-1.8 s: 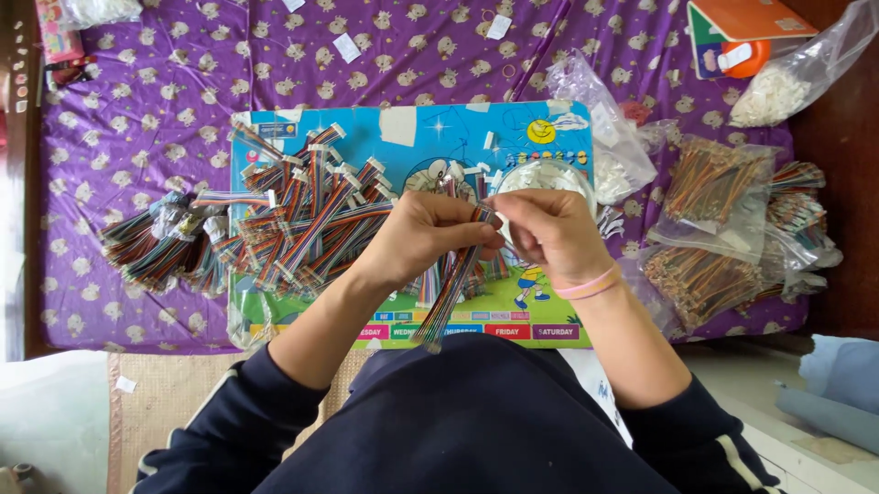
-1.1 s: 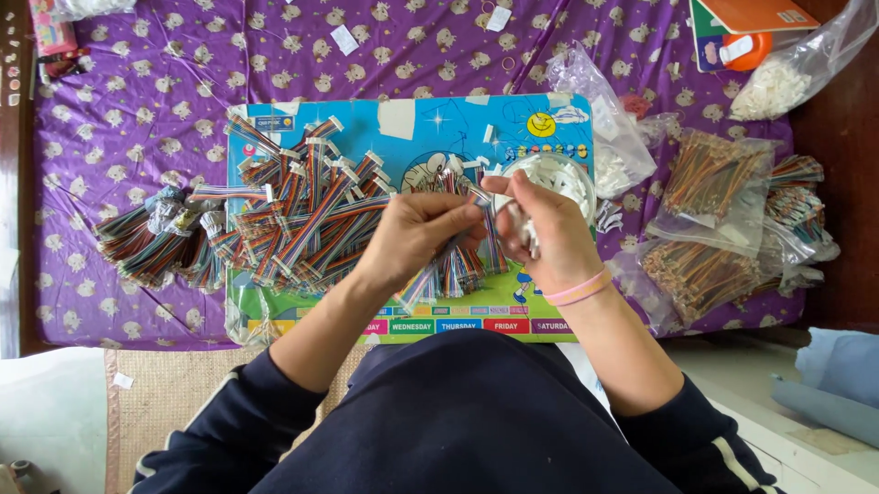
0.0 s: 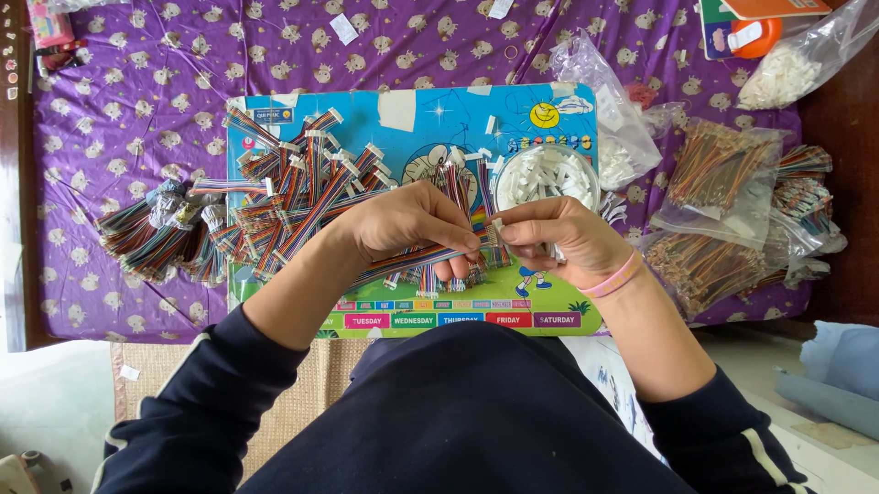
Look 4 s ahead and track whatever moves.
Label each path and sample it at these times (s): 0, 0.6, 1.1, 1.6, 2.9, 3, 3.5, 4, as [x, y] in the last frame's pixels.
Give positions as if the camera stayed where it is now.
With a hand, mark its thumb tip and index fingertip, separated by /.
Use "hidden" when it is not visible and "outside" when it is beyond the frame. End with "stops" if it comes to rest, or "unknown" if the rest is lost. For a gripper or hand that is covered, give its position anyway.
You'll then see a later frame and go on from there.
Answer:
multicolored ribbon cable: [419, 258] [414, 254] [416, 253] [414, 238] [411, 224] [411, 226] [381, 224] [402, 243]
small white plastic connector: [497, 232] [494, 234] [498, 239] [492, 223] [489, 220] [490, 220] [443, 205] [475, 232]
left hand: [479, 250]/[481, 256] [477, 253]/[477, 255] [480, 252]/[479, 254] [483, 230]/[487, 251] [476, 233]/[465, 234] [477, 235]/[464, 238] [434, 217]/[430, 228] [462, 243]/[450, 247]
right hand: [509, 237]/[495, 219] [504, 239]/[492, 228] [503, 242]/[495, 232] [495, 226]/[493, 218] [484, 226]/[486, 217] [487, 225]/[489, 217] [502, 215]/[504, 226] [476, 245]/[470, 244]

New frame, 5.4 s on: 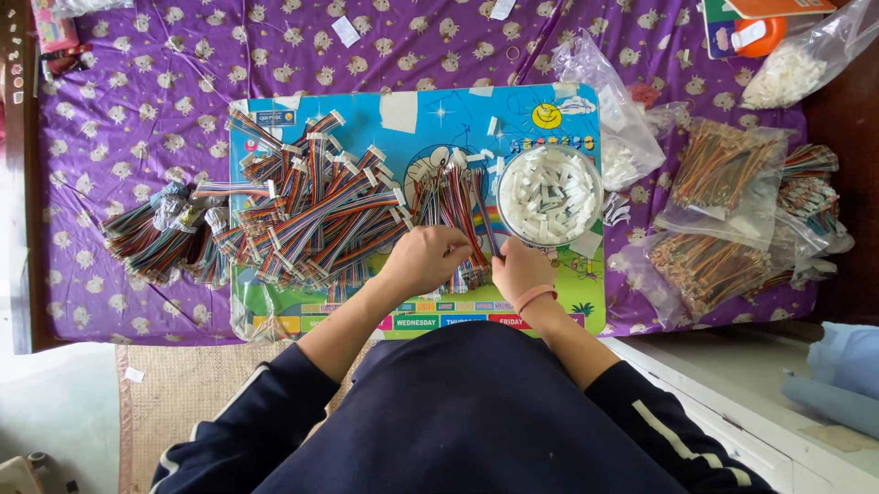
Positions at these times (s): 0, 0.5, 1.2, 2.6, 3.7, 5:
multicolored ribbon cable: [485, 220] [483, 211] [483, 145] [459, 191] [459, 275] [435, 257]
left hand: [470, 250]/[469, 251] [481, 203]/[487, 218] [504, 211]/[513, 239] [432, 115]/[447, 113] [515, 224]/[513, 245] [479, 221]/[487, 222]
right hand: [490, 259]/[503, 255] [493, 231]/[488, 241] [497, 238]/[496, 240] [481, 261]/[483, 265] [505, 200]/[493, 197] [524, 218]/[504, 206]

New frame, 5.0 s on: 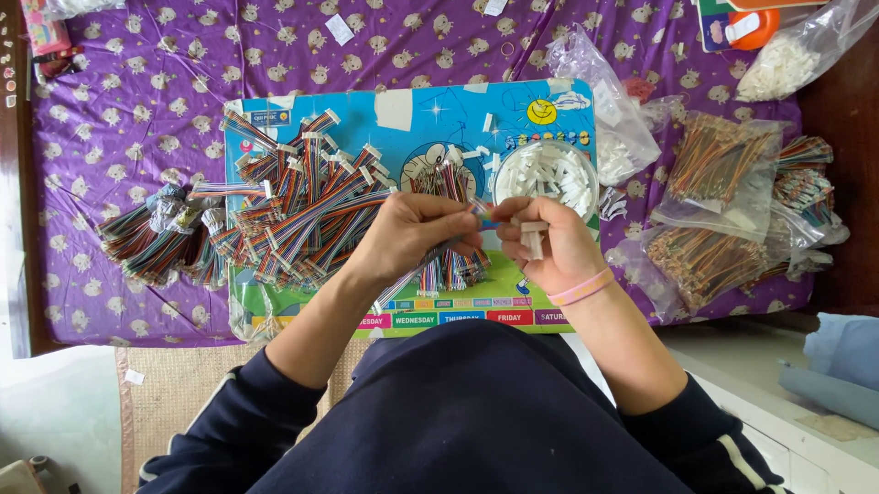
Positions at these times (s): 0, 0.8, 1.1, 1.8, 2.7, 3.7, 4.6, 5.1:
multicolored ribbon cable: [429, 259] [412, 272] [411, 264] [410, 259] [409, 256] [409, 245] stops
small white plastic connector: [530, 226] [487, 247] [492, 243] [489, 241] [487, 242] [488, 231] [494, 234] [493, 238]
handful of white connectors: [533, 243] [528, 266] [538, 264] [540, 265] [538, 260] hidden hidden hidden
left hand: [474, 222]/[482, 223] [478, 258]/[481, 259] [474, 260]/[477, 259] [474, 258]/[475, 257] [475, 257]/[475, 261] [472, 233]/[477, 250] [473, 222]/[476, 231] [477, 227]/[478, 236]
right hand: [519, 218]/[499, 206] [490, 249]/[480, 236] [501, 247]/[490, 236] [496, 246]/[484, 234] [491, 243]/[487, 238] [487, 236]/[487, 228] [498, 243]/[492, 229] [496, 245]/[490, 233]

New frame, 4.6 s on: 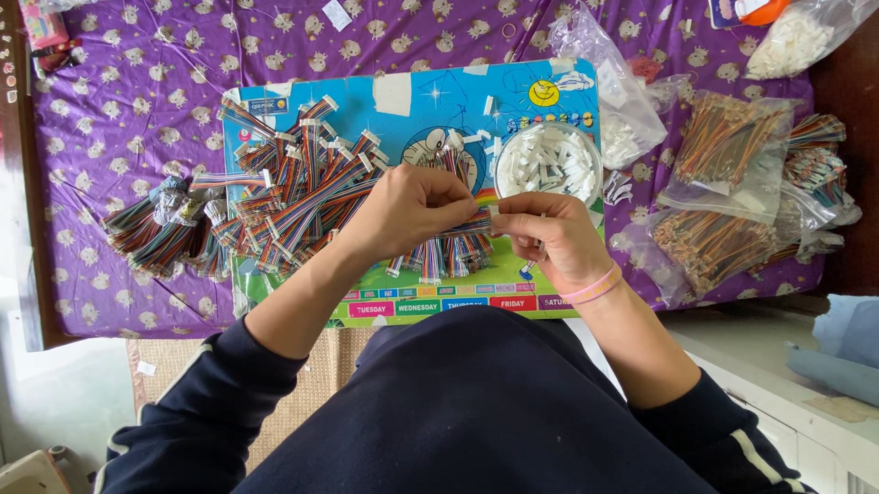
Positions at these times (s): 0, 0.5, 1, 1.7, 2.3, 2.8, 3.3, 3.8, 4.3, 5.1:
multicolored ribbon cable: [411, 228] [408, 230] [411, 230] [407, 225] [404, 220] [405, 222] [409, 209] [403, 230] [341, 232] [348, 224]
multicolored ribbon cable: hidden hidden hidden hidden hidden hidden hidden hidden [460, 215] [454, 176]
small white plastic connector: [493, 217] [492, 221] [493, 218] [491, 221] [488, 211] [486, 219] [492, 217] [477, 223] [397, 203] [398, 191]
left hand: [470, 204]/[473, 213] [474, 209]/[476, 218] [472, 220]/[477, 237] [481, 226]/[473, 247] [472, 222]/[462, 237] [473, 223]/[459, 241] [471, 223]/[464, 216] [458, 218]/[464, 231] [406, 215]/[403, 202] [489, 215]/[476, 216]
right hand: [497, 225]/[491, 211] [494, 228]/[489, 215] [493, 227]/[490, 216] [488, 231]/[488, 222] [483, 217]/[484, 208] [483, 225]/[486, 218] [497, 216]/[491, 216] [482, 221]/[477, 219] [473, 257]/[486, 254] [497, 216]/[498, 224]

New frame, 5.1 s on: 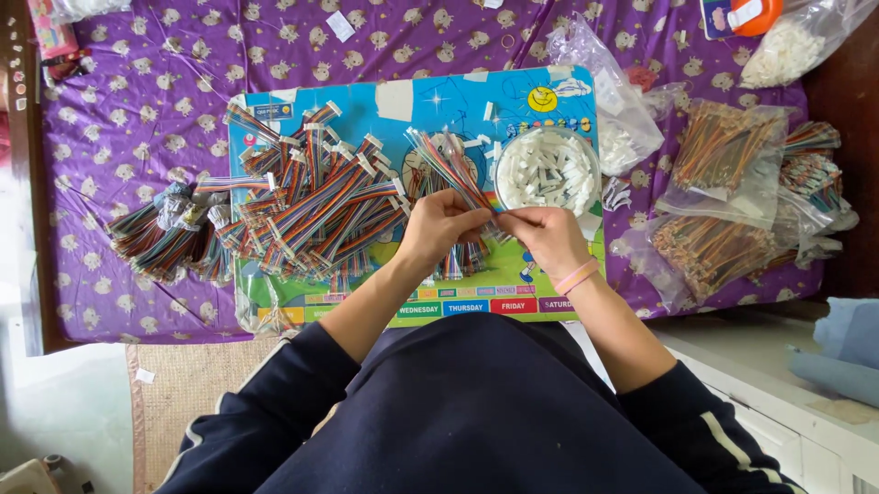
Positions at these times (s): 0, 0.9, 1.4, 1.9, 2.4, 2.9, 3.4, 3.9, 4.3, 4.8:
multicolored ribbon cable: [455, 174] [493, 148] [467, 168] [458, 243] [454, 251] [440, 235] [429, 250] [420, 245] stops
small white plastic connector: hidden hidden hidden hidden hidden [520, 198] [499, 225] stops
handful of white connectors: hidden hidden hidden hidden [517, 211] [545, 218] [545, 244] [550, 241] [548, 245] hidden
left hand: [489, 213]/[476, 214] [504, 192]/[503, 216] [477, 141]/[487, 152] [509, 185]/[510, 197] [503, 196]/[507, 200] [489, 191]/[493, 198] [487, 231]/[492, 239] [484, 243]/[484, 247] [483, 239]/[483, 241] [483, 240]/[482, 248]
right hand: [497, 213]/[498, 222] [494, 229]/[490, 235] [487, 243]/[485, 254] [504, 164]/[502, 180] [492, 164]/[487, 178] [530, 191]/[497, 179] [505, 229]/[491, 218] [509, 228]/[496, 216] [506, 227]/[493, 217] [500, 227]/[494, 220]

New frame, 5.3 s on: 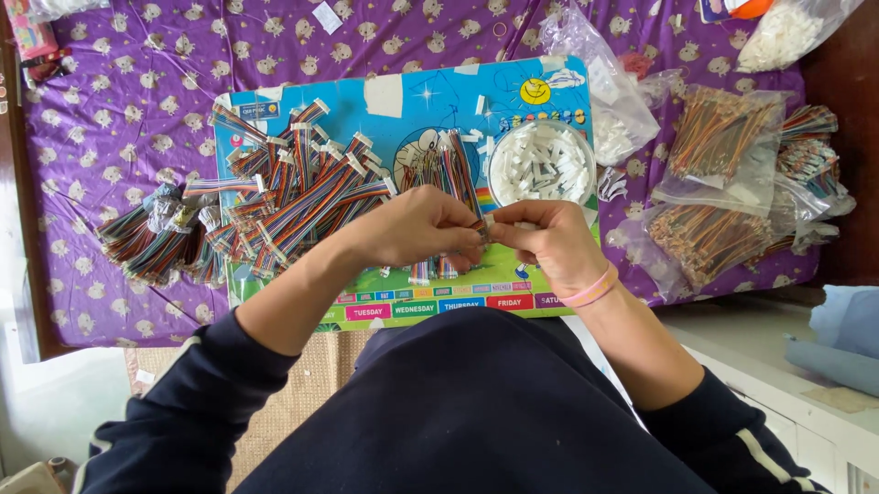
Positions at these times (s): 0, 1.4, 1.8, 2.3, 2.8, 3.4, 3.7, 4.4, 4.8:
multicolored ribbon cable: [409, 240] [399, 234] [347, 230] [345, 230] [345, 230] hidden hidden hidden hidden
multicolored ribbon cable: hidden hidden [468, 192] [471, 204] [474, 191] [457, 160] [445, 183] [449, 246] [445, 259]
small white plastic connector: [488, 228] [475, 214] [394, 199] [396, 199] [396, 199] hidden hidden hidden hidden
left hand: [480, 233]/[482, 254] [466, 220]/[448, 240] [381, 177]/[369, 151] [474, 238]/[474, 237] [472, 214]/[472, 221] [497, 190]/[488, 223] [429, 120]/[444, 118] [492, 198]/[483, 213] [493, 204]/[486, 220]
right hand: [493, 234]/[491, 222] [476, 220]/[474, 210] [472, 233]/[495, 233] [471, 247]/[488, 233] [474, 237]/[468, 247] [483, 237]/[487, 244] [479, 257]/[480, 263] [493, 167]/[485, 175] [502, 171]/[485, 177]

